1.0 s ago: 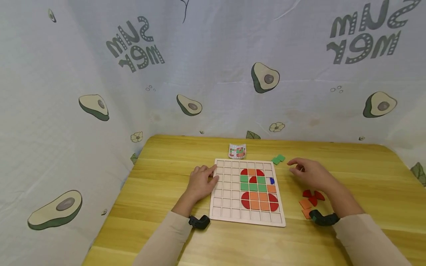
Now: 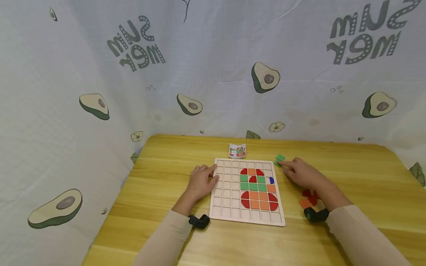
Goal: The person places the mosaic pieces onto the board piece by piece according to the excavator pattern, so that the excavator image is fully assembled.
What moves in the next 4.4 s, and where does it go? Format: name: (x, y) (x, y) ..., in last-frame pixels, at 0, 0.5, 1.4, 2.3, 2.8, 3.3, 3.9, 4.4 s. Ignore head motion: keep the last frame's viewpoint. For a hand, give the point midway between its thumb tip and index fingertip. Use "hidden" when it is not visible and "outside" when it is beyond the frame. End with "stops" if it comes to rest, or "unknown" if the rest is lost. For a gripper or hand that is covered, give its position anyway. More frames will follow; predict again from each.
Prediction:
green square tile: (280, 157) (282, 165) (290, 179) stops
green square tile: (278, 164) (282, 172) (286, 183) stops
orange square tile: (305, 203) (305, 203) (303, 201) (268, 188) (237, 180) stops
right hand: (289, 167) (291, 175) (308, 204) (276, 193) (246, 182) (244, 180) (290, 179) (303, 183)

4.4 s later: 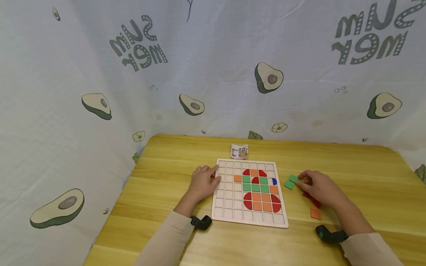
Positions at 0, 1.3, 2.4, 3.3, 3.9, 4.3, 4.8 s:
green square tile: (294, 179) (231, 179) stops
red quarter-circle tile: (306, 195) (306, 195) hidden (298, 189) (243, 179) (222, 179) (221, 178)
right hand: (306, 184) (242, 182) (272, 181) (308, 194) (253, 184) (231, 181) (230, 180)

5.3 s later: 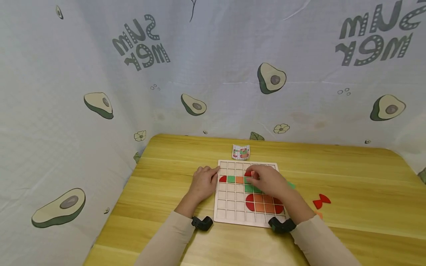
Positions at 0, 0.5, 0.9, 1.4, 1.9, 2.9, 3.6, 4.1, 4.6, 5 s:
green square tile: (292, 185) (291, 185) (290, 185) (250, 188) (223, 188) stops
orange square tile: (319, 215) (319, 215) (319, 215) (319, 215) (319, 215) hidden (317, 215) (308, 211) (253, 203) (226, 200)
right hand: (255, 178) (296, 188) (297, 189) (257, 192) (229, 191) (269, 191) (325, 216) (318, 216) (262, 209) (236, 204)

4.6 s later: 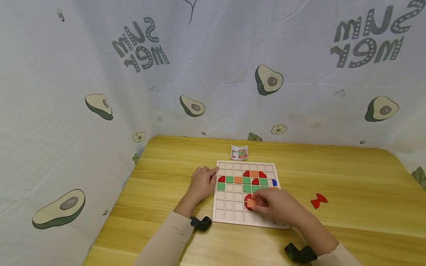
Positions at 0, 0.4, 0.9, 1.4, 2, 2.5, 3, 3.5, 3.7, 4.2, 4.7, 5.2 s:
orange square tile: (251, 202) (225, 200) (220, 194) stops
red quarter-circle tile: (315, 203) (315, 203) (315, 203) (315, 203) (315, 203) (316, 203) (316, 204) (309, 201) (305, 200) (266, 198) (227, 207) (221, 202)
right hand: (261, 209) (235, 204) (231, 197) (251, 201) (234, 203) (281, 199) (324, 206) (317, 206) (315, 206) (275, 206) (236, 211) (229, 207)

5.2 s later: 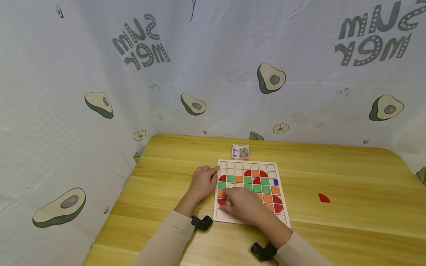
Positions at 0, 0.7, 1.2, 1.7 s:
red quarter-circle tile: (324, 198) (324, 198) (323, 199) (313, 201)
right hand: (230, 206) (285, 199) (332, 205) (319, 205)

